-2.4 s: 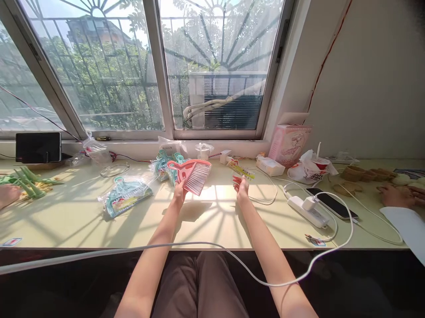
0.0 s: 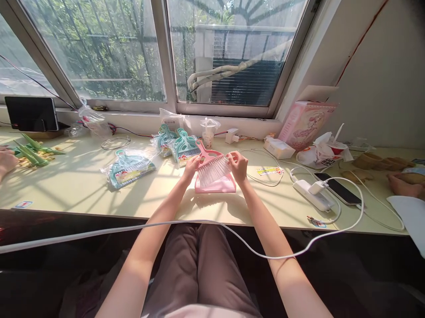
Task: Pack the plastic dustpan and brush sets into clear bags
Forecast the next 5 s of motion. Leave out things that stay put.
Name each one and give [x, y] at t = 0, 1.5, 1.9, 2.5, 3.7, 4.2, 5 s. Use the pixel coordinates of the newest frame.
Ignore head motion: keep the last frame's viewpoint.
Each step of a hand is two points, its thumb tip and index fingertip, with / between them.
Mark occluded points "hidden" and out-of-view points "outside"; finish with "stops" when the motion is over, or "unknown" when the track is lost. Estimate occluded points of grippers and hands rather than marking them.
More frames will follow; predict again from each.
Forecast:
pink dustpan: [215, 179] [215, 178] [214, 179] [215, 179] [200, 156] [206, 162] [203, 164]
pink hand brush: [212, 165] [210, 177] [212, 177] [214, 177] [200, 157] [207, 163] [204, 165]
yellow label card: [270, 170] [270, 170] [270, 170] [270, 170] [257, 164] [250, 153] [218, 198]
left hand: [203, 155]/[205, 160] [206, 162]/[200, 165] [208, 164]/[204, 159] [211, 166]/[213, 166] [191, 158]/[190, 153] [198, 162]/[199, 157] [196, 163]/[198, 159]
right hand: [228, 154]/[225, 158] [217, 166]/[218, 167] [216, 166]/[219, 163] [216, 164]/[218, 169] [242, 169]/[244, 170] [258, 156]/[256, 153] [219, 167]/[218, 164]

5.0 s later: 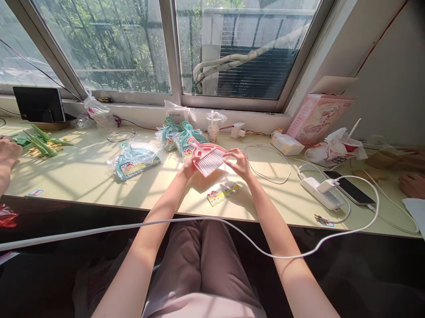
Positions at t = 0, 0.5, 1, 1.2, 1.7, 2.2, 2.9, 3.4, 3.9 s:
pink dustpan: [208, 158] [211, 159] [214, 160] [215, 164] [215, 160] [210, 151] [220, 150] [230, 147] [217, 153]
pink hand brush: [209, 159] [211, 159] [213, 160] [215, 163] [215, 161] [210, 152] [220, 150] [229, 147] [217, 154]
yellow label card: [222, 193] [220, 185] [222, 168] [219, 172] [218, 169] [215, 159] [225, 155] [234, 152] [222, 159]
clear plastic bag: [142, 151] [142, 151] [142, 151] [142, 151] [142, 151] [142, 151] [138, 153] [166, 148] [185, 161]
right hand: [224, 162]/[223, 159] [230, 182]/[232, 179] [235, 163]/[235, 163] [225, 162]/[224, 162] [228, 160]/[227, 161] [219, 156]/[217, 163] [225, 157]/[227, 156] [234, 155]/[238, 154] [225, 161]/[226, 158]

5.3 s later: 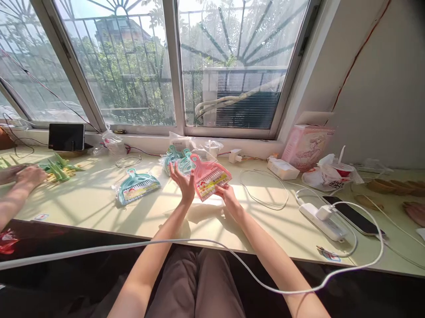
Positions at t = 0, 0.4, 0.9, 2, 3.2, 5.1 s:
pink dustpan: [210, 177] [219, 171] [218, 171] [212, 176] [220, 171] [214, 182]
pink hand brush: [210, 178] [219, 172] [218, 172] [212, 178] [220, 173] [214, 182]
yellow label card: [213, 184] [222, 180] [222, 180] [216, 183] [225, 178] [216, 187]
clear plastic bag: [203, 171] [218, 170] [218, 172] [212, 179] [220, 176] [214, 184]
left hand: [194, 168]/[180, 160] [211, 174]/[204, 166] [212, 180]/[214, 173] unknown
right hand: [214, 185]/[214, 184] [222, 181]/[224, 181] [221, 181]/[223, 181] [217, 185]/[217, 184] [223, 180]/[226, 180] [225, 181]/[225, 182]

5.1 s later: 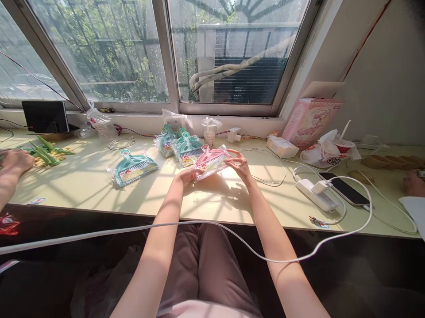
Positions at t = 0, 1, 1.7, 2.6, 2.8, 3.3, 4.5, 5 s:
pink dustpan: [212, 162] [214, 161] [207, 159] [140, 164] [136, 167] stops
pink hand brush: [212, 162] [215, 161] [207, 159] [141, 165] [136, 168] stops
yellow label card: [214, 167] [215, 167] [208, 167] [147, 171] [139, 173] stops
clear plastic bag: [212, 163] [214, 163] [207, 161] [140, 166] [136, 168] stops
yellow label card: [190, 158] [190, 158] [190, 158] [190, 158] [190, 158] [194, 161] [211, 171] [260, 153]
left hand: [206, 172]/[201, 171] [207, 163]/[210, 165] [197, 164]/[194, 157] [141, 165]/[137, 157] [177, 155]/[172, 156] [176, 156]/[178, 157] unknown
right hand: [223, 160]/[223, 161] [228, 164]/[227, 161] [221, 165]/[220, 167] [214, 167]/[212, 168] [215, 167]/[212, 169] [216, 166]/[214, 167] [218, 176]/[218, 172] [248, 157]/[264, 154]

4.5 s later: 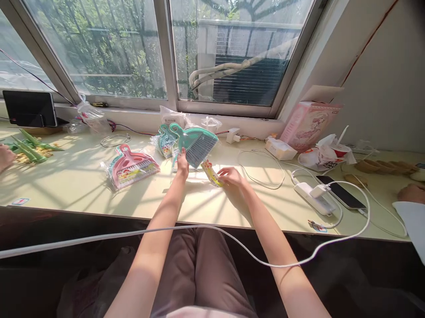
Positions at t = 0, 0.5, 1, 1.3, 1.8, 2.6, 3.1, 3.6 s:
teal dustpan: hidden hidden [216, 151] [214, 149] [220, 152] [214, 155] [214, 162] [220, 172]
teal hand brush: hidden hidden [216, 153] [216, 152] [222, 154] [216, 157] [215, 164] [220, 174]
yellow label card: [211, 173] [260, 155] [270, 172] stops
clear plastic bag: hidden hidden [215, 151] [213, 149] [194, 148] [164, 147] [174, 161] [174, 161]
right hand: [217, 178]/[217, 174] [247, 159]/[263, 156] [226, 159]/[227, 162] [227, 159]/[227, 161] [231, 161]/[234, 161] [226, 163]/[229, 163] [235, 162]/[236, 156] [214, 159]/[215, 158]

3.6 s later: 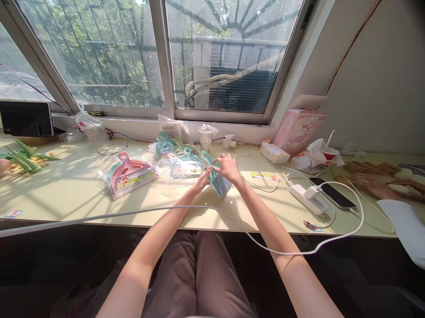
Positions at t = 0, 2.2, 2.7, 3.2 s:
teal hand brush: [218, 178] [256, 188] [256, 183] [214, 176]
left hand: [213, 164]/[216, 166] [209, 174]/[203, 179] unknown
right hand: [212, 165]/[213, 163] [252, 178]/[256, 177] [254, 169]/[257, 170] [221, 164]/[222, 166]

